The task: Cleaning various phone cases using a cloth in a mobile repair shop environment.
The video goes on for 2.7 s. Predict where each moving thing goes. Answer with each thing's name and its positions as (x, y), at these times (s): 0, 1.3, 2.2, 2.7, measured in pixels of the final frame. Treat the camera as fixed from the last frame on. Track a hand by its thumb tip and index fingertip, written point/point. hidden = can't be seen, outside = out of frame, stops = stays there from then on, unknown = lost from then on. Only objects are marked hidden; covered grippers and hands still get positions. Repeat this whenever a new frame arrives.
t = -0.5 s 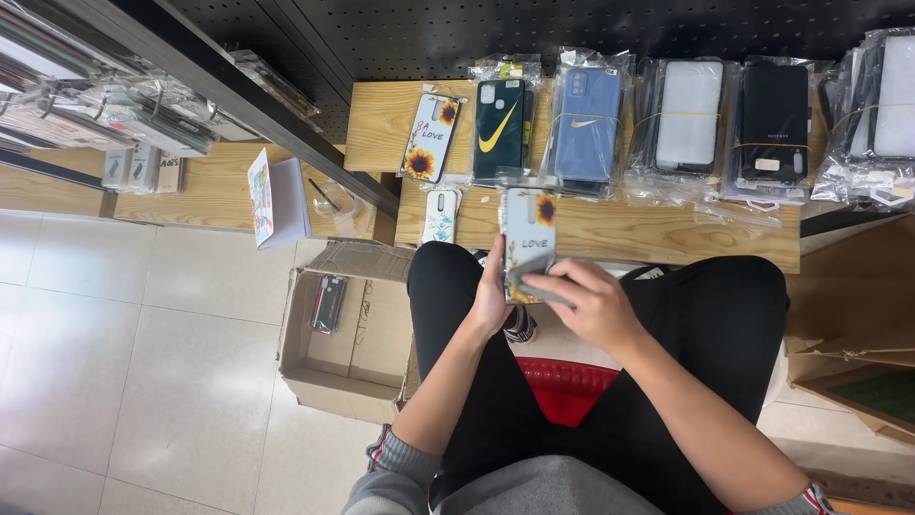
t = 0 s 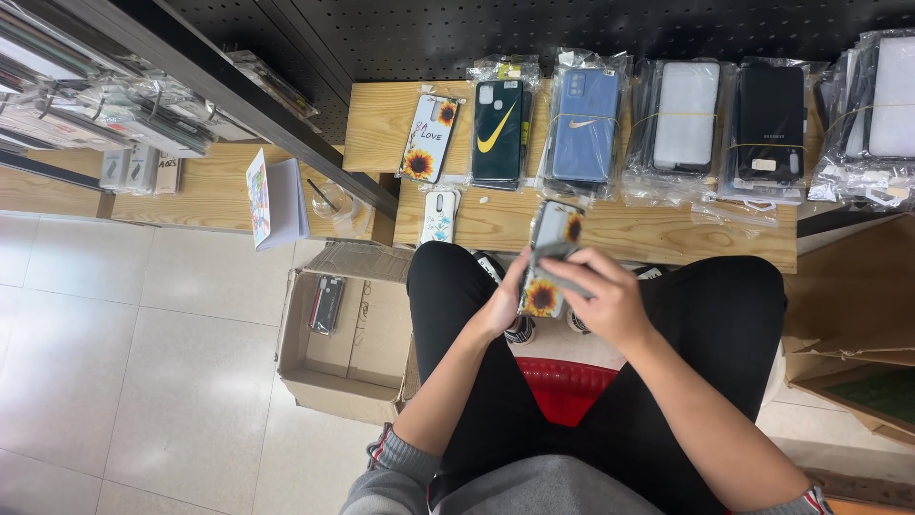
sunflower LOVE phone case: (550, 259) (527, 242) (516, 238) (545, 258)
gray cleaning cloth: (555, 266) (531, 292) (553, 269) (595, 245)
left hand: (540, 240)/(566, 242) (473, 231)/(535, 227) (492, 230)/(521, 224) (521, 242)/(544, 244)
right hand: (556, 275)/(542, 265) (531, 299)/(513, 289) (552, 276)/(539, 266) (583, 247)/(582, 236)

